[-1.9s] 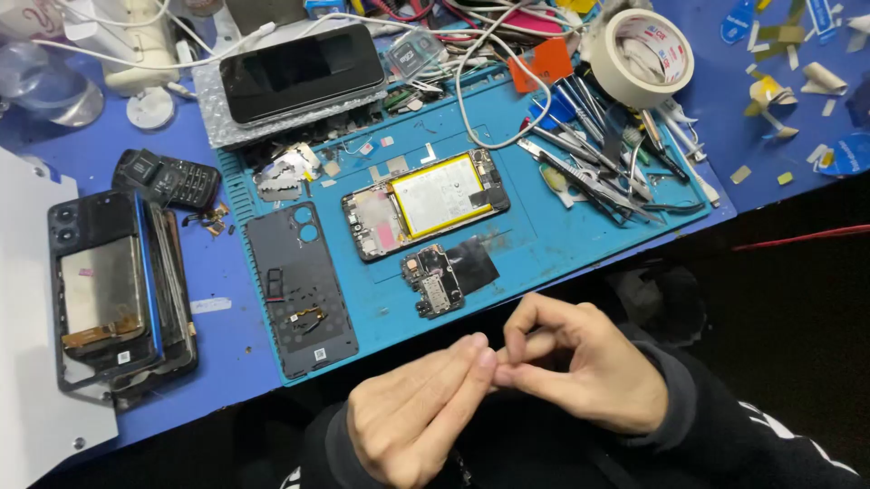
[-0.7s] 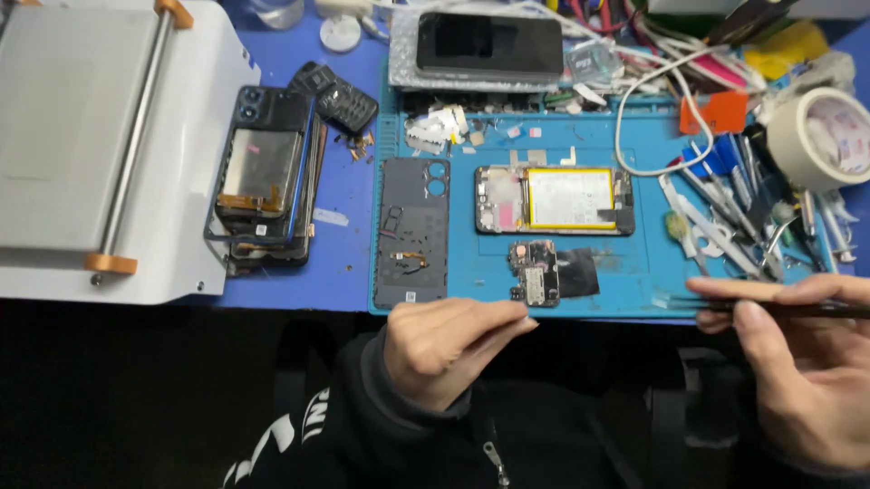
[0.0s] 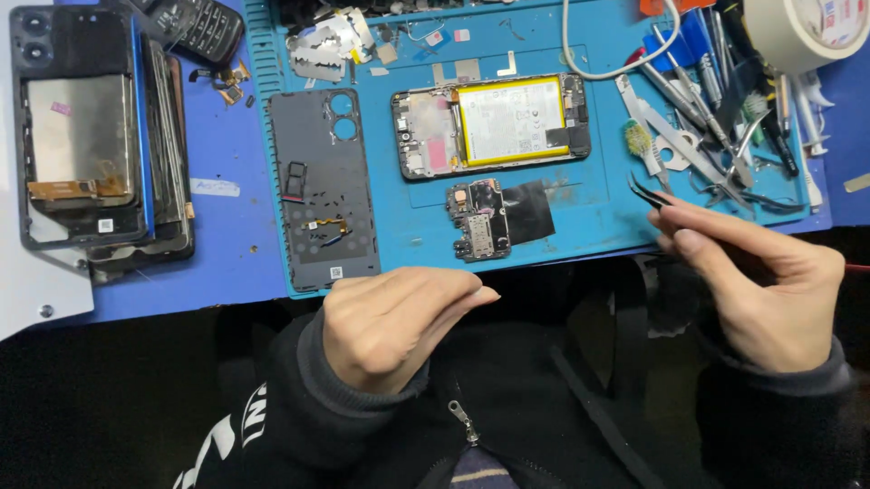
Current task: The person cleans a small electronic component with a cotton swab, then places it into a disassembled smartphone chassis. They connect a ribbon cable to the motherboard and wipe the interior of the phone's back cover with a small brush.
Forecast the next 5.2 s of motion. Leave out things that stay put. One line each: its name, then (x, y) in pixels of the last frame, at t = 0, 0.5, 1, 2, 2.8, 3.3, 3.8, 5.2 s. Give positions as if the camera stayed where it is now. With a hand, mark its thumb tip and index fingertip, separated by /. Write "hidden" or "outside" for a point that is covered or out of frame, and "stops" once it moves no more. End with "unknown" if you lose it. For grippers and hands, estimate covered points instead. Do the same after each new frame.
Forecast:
black curved tweezers: (696, 228) (691, 240) (546, 256) (514, 221) (506, 216) (513, 215) (519, 213) (553, 216)
left hand: (485, 294)/(470, 280) (451, 278)/(470, 248) (492, 273)/(471, 253) (486, 261)/(483, 229) unknown
right hand: (696, 234)/(686, 205) (691, 249)/(681, 202) (565, 258)/(579, 237) (556, 257)/(558, 222) (574, 269)/(554, 259) (568, 267)/(543, 256) (568, 281)/(557, 248) (591, 245)/(580, 230)

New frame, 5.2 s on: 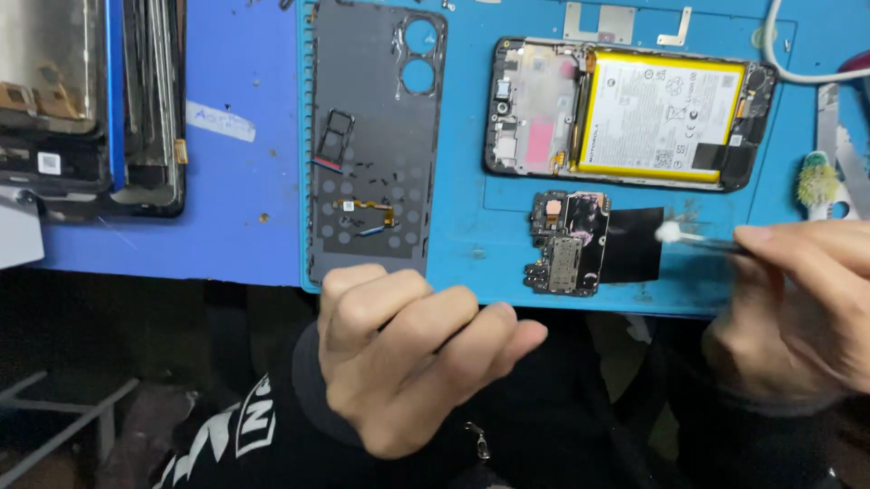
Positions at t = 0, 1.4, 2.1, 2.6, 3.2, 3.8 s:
black curved tweezers: (723, 246) (596, 249) (592, 247) (595, 247) (623, 261) (727, 234)
small white cotton wad: (667, 232) (557, 243) (554, 241) (558, 242) (581, 257) (676, 215)
phone motherboard with black film flap: (585, 243) (585, 243) (585, 243) (585, 243) (585, 243) (612, 241)
left hand: (542, 315)/(514, 298) (526, 301)/(510, 247) (526, 299)/(511, 244) (523, 294)/(510, 242) (524, 301)/(507, 247) (600, 302)/(683, 163)
right hand: (716, 267)/(715, 247) (661, 248)/(614, 230) (659, 259)/(616, 233) (651, 247)/(611, 231) (669, 272)/(641, 255) (775, 287)/(781, 280)

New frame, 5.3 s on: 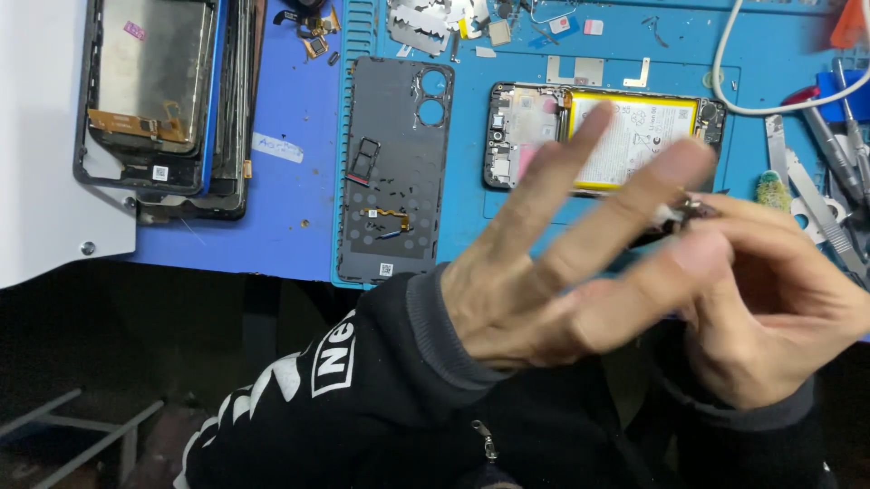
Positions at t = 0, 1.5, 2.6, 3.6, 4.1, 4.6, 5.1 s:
black curved tweezers: (696, 211) (757, 341) (640, 289) (624, 279) stops
small white cotton wad: (663, 215) (718, 326) (602, 282) (583, 272) stops
phone motherboard with black film flap: (655, 231) (617, 245) (623, 250) (614, 235) stops
left hand: (620, 316)/(658, 250) (602, 304)/(576, 182) (601, 314)/(587, 199) (593, 304)/(573, 183) (598, 308)/(576, 191) stops
right hand: (689, 250)/(691, 235) (787, 358)/(785, 354) (670, 302)/(676, 282) (658, 291)/(662, 267) (666, 284)/(672, 266) (664, 287)/(670, 262) (664, 292)/(668, 266)

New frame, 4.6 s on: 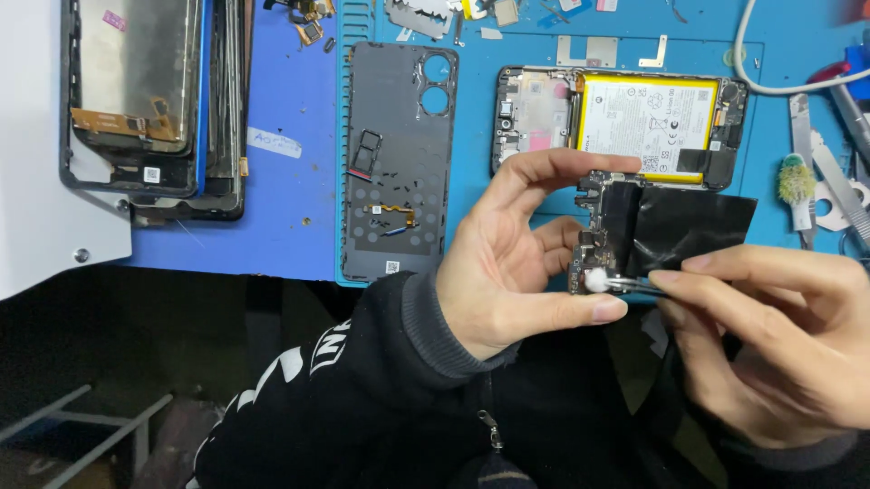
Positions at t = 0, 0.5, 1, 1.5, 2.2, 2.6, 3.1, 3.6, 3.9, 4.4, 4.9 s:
black curved tweezers: (640, 285) (641, 284) (661, 290) (636, 288) (860, 270) outside (861, 177) stops
small white cotton wad: (597, 280) (598, 278) (616, 283) (593, 283) (827, 263) (792, 119) (830, 123) stops
phone motherboard with black film flap: (627, 231) (627, 228) (625, 235) (621, 237) (618, 237) (607, 251) (630, 290) (684, 275) outside outside outside
open phone chassis with yellow-edged battery: (620, 126) (620, 126) (620, 126) (620, 126) (620, 126) (620, 126) (620, 126) (620, 126) (620, 126) (653, 116) (636, 190)
left hand: (609, 318)/(585, 185) (608, 318)/(581, 190) (608, 319)/(580, 194) (605, 323)/(579, 196) (602, 319)/(577, 183) (608, 335)/(563, 189) (623, 367)/(603, 223) (623, 394)/(621, 193) (608, 173)/(627, 78) (606, 184)/(626, 48) (591, 250)/(605, 134)
right hand: (680, 290)/(688, 265) (680, 293)/(685, 267) (707, 295)/(716, 277) (679, 294)/(683, 271) (798, 298)/(792, 280) (849, 187)/(860, 169) (728, 335)/(810, 229) (638, 339)/(731, 224) (750, 248)/outside (777, 247)/outside (774, 256)/outside

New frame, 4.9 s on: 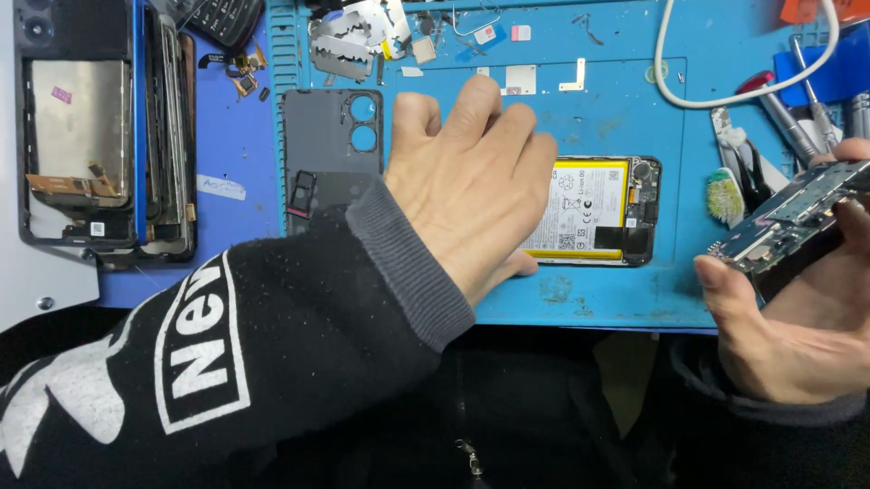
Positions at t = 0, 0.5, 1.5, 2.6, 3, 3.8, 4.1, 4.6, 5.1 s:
phone motherboard with black film flap: (794, 217) (767, 234) (494, 306) (479, 283) (467, 276) stops
open phone chassis with yellow-edged battery: (555, 209) (548, 273) (577, 267) stops
left hand: (526, 267)/(520, 160) (515, 314)/(519, 230) (454, 379)/(427, 239) (448, 286)/(434, 196) (457, 335)/(441, 188) (460, 338)/(444, 187) (456, 331)/(447, 189) (455, 334)/(445, 196) (465, 339)/(462, 205)
right hand: (704, 261)/(808, 206) (688, 269)/(778, 209) (505, 331)/(551, 279) (509, 326)/(527, 250) (525, 352)/(540, 295) (514, 364)/(497, 340) (520, 384)/(510, 371) (534, 372)/(523, 361) (538, 371)/(527, 359)

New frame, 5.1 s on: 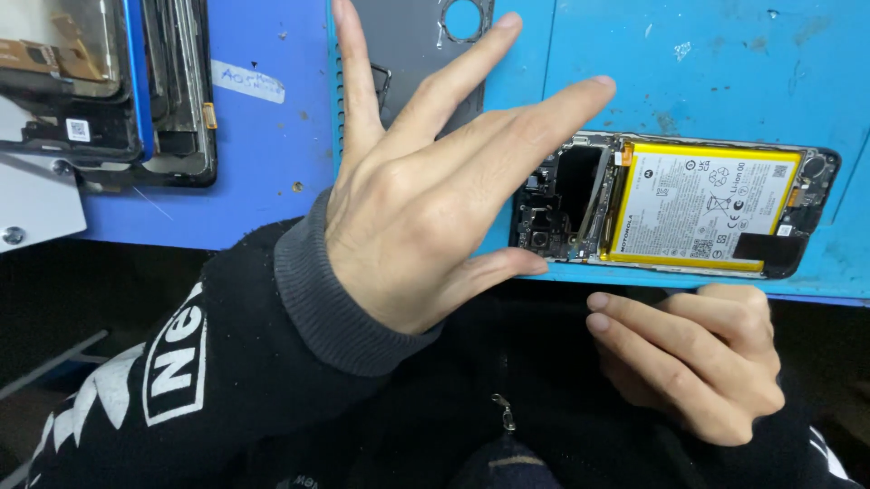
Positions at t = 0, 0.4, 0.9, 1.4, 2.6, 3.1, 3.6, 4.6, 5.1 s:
phone motherboard with black film flap: (568, 201) (557, 208) (556, 212) (557, 221) (556, 217) (554, 215) (559, 223) stops
left hand: (541, 278)/(598, 87) (541, 272)/(603, 92) (527, 264)/(588, 103) (534, 253)/(587, 122) (540, 243)/(604, 74) (536, 262)/(597, 77) (525, 273)/(589, 78) (517, 277)/(583, 101) (530, 274)/(589, 99)
right hand: (604, 321)/(599, 307) (596, 304)/(580, 282) (588, 294)/(563, 265) (599, 290)/(571, 264) (603, 287)/(571, 264) (604, 284)/(575, 263) (604, 286)/(580, 268) (621, 284)/(639, 219) (651, 412)/(629, 233)

